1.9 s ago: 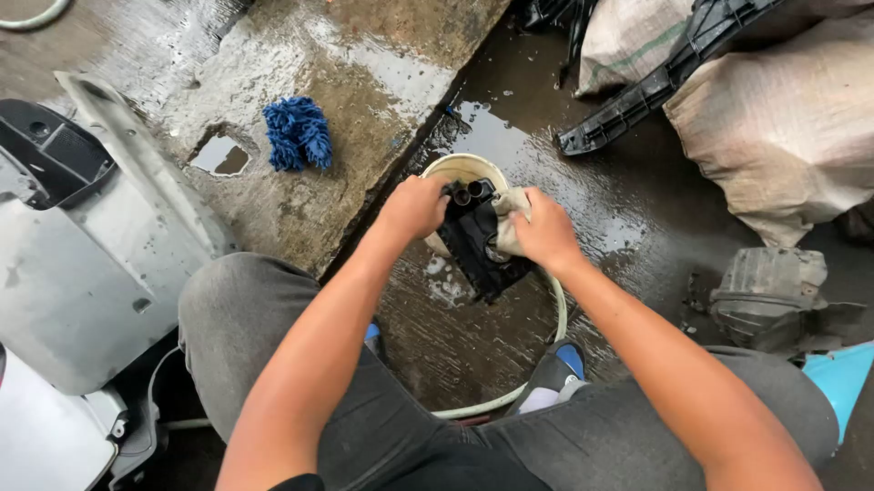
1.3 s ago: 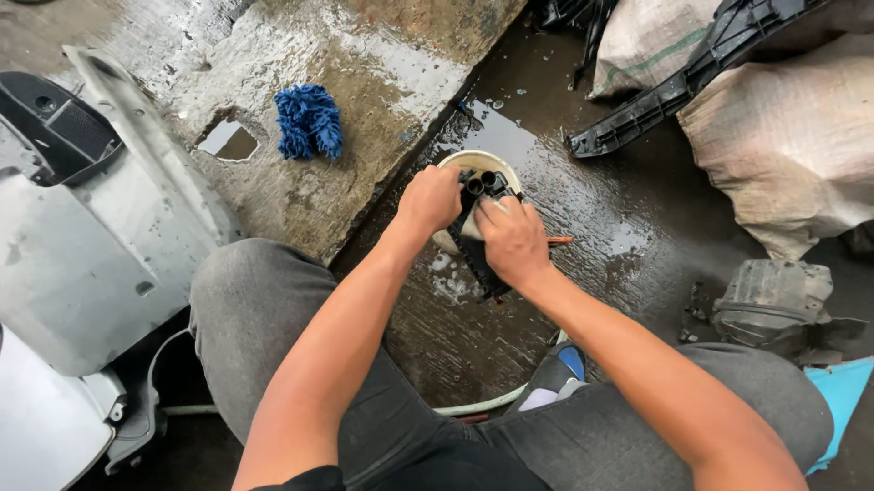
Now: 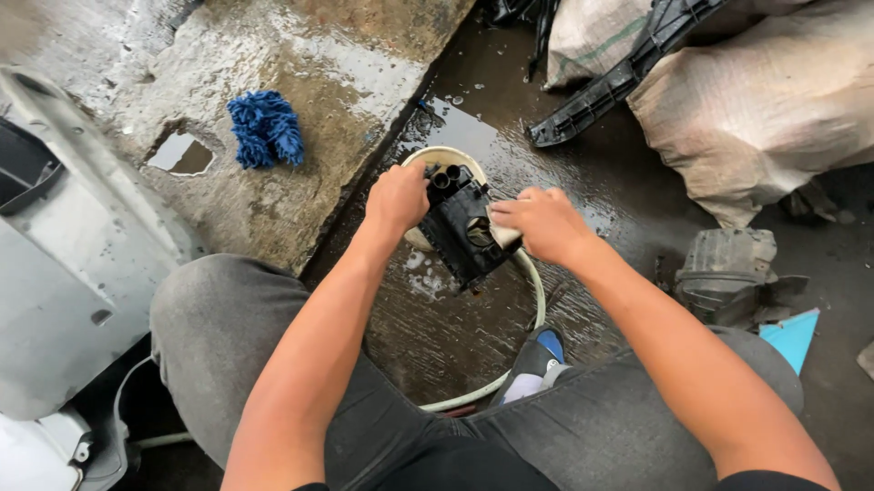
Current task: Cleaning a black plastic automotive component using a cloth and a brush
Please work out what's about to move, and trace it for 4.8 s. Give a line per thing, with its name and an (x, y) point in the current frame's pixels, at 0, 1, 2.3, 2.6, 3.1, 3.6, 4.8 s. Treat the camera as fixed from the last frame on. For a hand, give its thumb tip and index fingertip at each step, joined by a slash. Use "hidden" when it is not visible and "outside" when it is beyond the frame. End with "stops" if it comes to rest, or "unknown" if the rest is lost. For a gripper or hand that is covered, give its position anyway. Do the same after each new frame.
black plastic air filter housing: (464, 229) (460, 227) (484, 173) (459, 161) (472, 167) (463, 122) (453, 170)
beige cloth: (501, 229) (486, 204) (470, 198) (506, 146) (531, 141) (546, 161) (504, 216)
left hand: (425, 184)/(418, 182) (422, 191)/(425, 170) (457, 190)/(460, 207) (460, 196)/(450, 208) (483, 204)/(471, 214) (425, 104)/(438, 135) (456, 188)/(388, 119)
right hand: (526, 228)/(491, 217) (506, 209)/(486, 190) (475, 211)/(456, 178) (512, 150)/(500, 135) (518, 146)/(527, 100) (558, 136)/(545, 137) (520, 219)/(498, 216)

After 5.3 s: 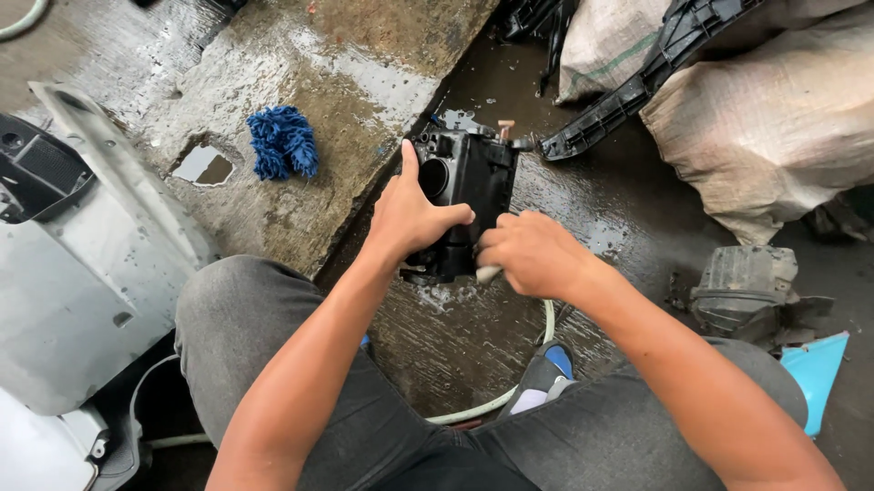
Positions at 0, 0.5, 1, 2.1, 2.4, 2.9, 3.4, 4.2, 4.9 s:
black plastic air filter housing: (462, 199) (471, 220) (465, 220) (490, 218) (490, 223) (460, 207) (470, 205) (473, 206) (460, 205)
beige cloth: (488, 269) (513, 192) (514, 215) (516, 202) (513, 221) (569, 174) (585, 168) (557, 92) (472, 173)
left hand: (466, 217)/(403, 144) (477, 230)/(421, 163) (473, 235)/(417, 158) (473, 261)/(484, 162) (463, 254)/(485, 176) (439, 224)/(482, 170) (450, 232)/(492, 159) (496, 211)/(471, 227) (475, 280)/(482, 207)
right hand: (507, 263)/(495, 267) (523, 192)/(513, 185) (529, 215)/(513, 212) (526, 186)/(507, 183) (522, 210)/(515, 210) (560, 154)/(573, 138) (574, 145)/(576, 137) (546, 79)/(564, 73) (462, 158)/(454, 147)

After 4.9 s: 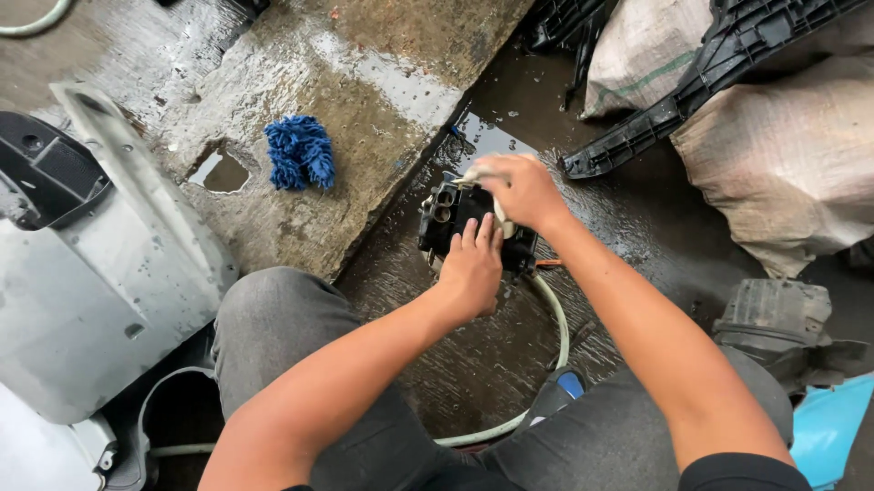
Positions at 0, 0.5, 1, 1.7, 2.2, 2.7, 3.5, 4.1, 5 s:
black plastic air filter housing: (474, 225) (466, 226) (468, 226) (483, 222) (498, 223) (500, 219) (498, 218) (519, 216) (514, 220)
beige cloth: (489, 194) (467, 189) (469, 190) (644, 188) (587, 216) (591, 225) (581, 203) (574, 231) (557, 232)
left hand: (486, 303)/(497, 227) (489, 305)/(495, 225) (484, 307)/(496, 225) (508, 235)/(512, 228) (485, 242)/(495, 235) (479, 241)/(496, 231) (505, 238)/(515, 234) (509, 239)/(502, 222) (497, 245)/(499, 224)
right hand: (480, 178)/(471, 166) (464, 185)/(457, 174) (441, 185)/(441, 168) (693, 148)/(647, 149) (583, 242)/(568, 204) (597, 225)/(580, 200) (576, 208)/(589, 202) (582, 249)/(558, 232) (563, 255)/(535, 244)

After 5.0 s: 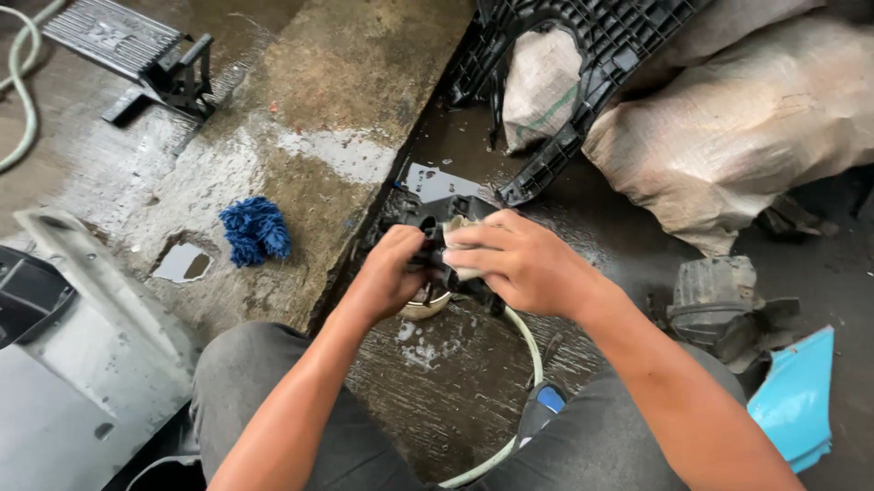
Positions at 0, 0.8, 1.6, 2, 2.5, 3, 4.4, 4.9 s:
black plastic air filter housing: (440, 245) (443, 249) (452, 266) (440, 238) (452, 273) (428, 250) (411, 201) (404, 202)
beige cloth: (462, 245) (452, 232) (448, 238) (441, 290) (473, 221) (460, 272) (488, 213) (509, 206)
left hand: (432, 270)/(426, 251) (449, 267)/(431, 255) (424, 234)/(430, 246) (395, 220)/(408, 234) (441, 244)/(435, 259) (413, 232)/(407, 247) (378, 201)/(385, 218) (369, 199)/(375, 214)
right hand: (473, 264)/(445, 259) (453, 248)/(432, 229) (453, 242)/(439, 224) (459, 306)/(432, 299) (483, 229)/(456, 215) (487, 277)/(461, 274) (489, 209)/(493, 186) (514, 182)/(514, 175)

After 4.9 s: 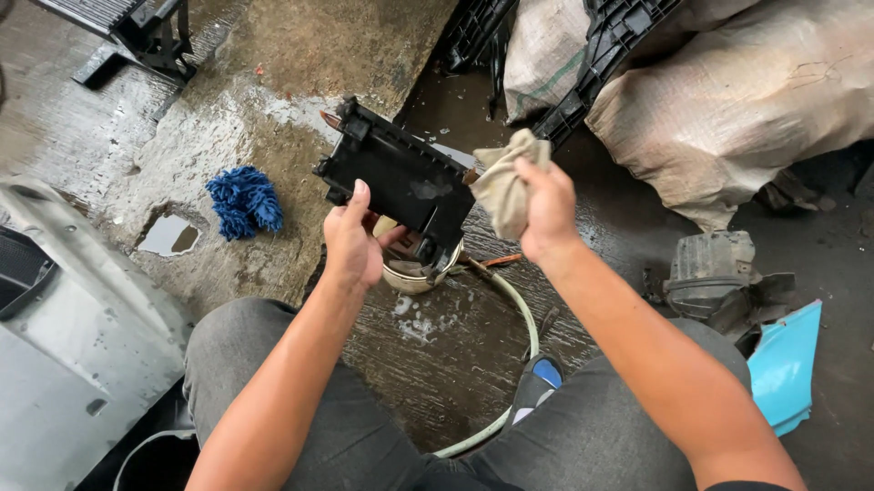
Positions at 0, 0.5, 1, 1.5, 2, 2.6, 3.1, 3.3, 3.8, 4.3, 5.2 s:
black plastic air filter housing: (399, 180) (398, 189) (423, 198) (426, 193) (449, 212) (472, 232) (472, 243) (465, 238) (451, 220) (415, 187) (384, 165)
beige cloth: (508, 184) (486, 207) (508, 186) (511, 192) (455, 192) (450, 202) (478, 182) (448, 191) (547, 184) (443, 262) (464, 251)
left hand: (361, 177)/(368, 193) (335, 178)/(369, 182) (337, 206)/(375, 212) (404, 217)/(407, 214) (449, 233)/(417, 210) (457, 248)/(434, 218) (470, 256)/(434, 209) (476, 264)/(425, 206) (445, 253)/(398, 198) (424, 226)/(366, 191) (396, 201)/(338, 196)
right hand: (515, 159)/(514, 151) (469, 187)/(471, 188) (483, 215)/(494, 149) (509, 176)/(501, 191) (462, 208)/(454, 166) (462, 215)/(443, 184) (470, 192)/(467, 159) (457, 211)/(438, 192) (552, 195)/(543, 155) (450, 275)/(425, 240) (458, 264)/(454, 235)

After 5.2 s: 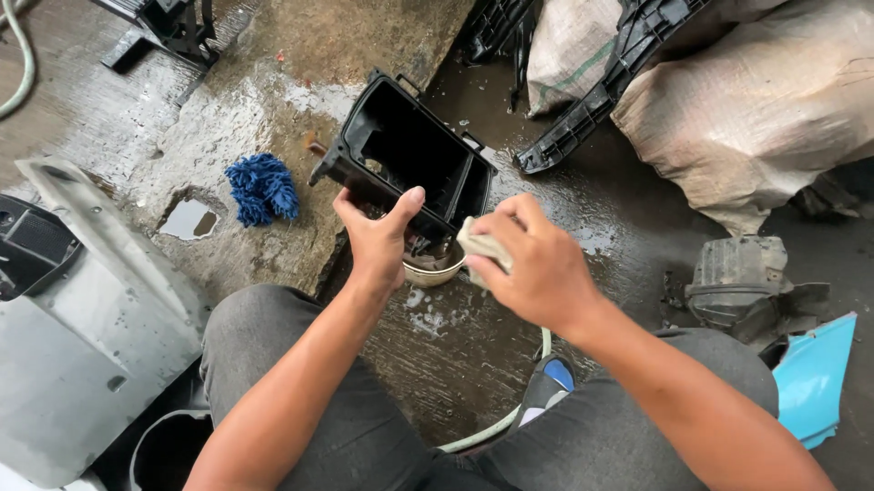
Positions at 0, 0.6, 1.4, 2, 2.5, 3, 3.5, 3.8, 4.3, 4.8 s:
black plastic air filter housing: (406, 157) (396, 153) (422, 163) (419, 171) (421, 174) (412, 177) (415, 177) (414, 169) (421, 166) (462, 209)
beige cloth: (483, 248) (538, 210) (535, 183) (524, 202) (516, 217) (502, 207) (483, 249) (528, 224) (463, 265) (529, 281)
left hand: (416, 193)/(357, 186) (398, 185)/(359, 190) (423, 203)/(371, 175) (432, 202)/(378, 184) (429, 203)/(374, 184) (426, 198)/(372, 189) (432, 201)/(367, 186) (428, 206)/(374, 178) (426, 219)/(366, 179) (456, 279)/(449, 195)
right hand: (477, 260)/(474, 232) (532, 207)/(532, 182) (542, 189)/(519, 194) (523, 211)/(516, 210) (519, 210)/(517, 211) (501, 231)/(500, 232) (478, 260)/(476, 259) (523, 204)/(518, 188) (456, 263)/(452, 258) (528, 266)/(514, 237)

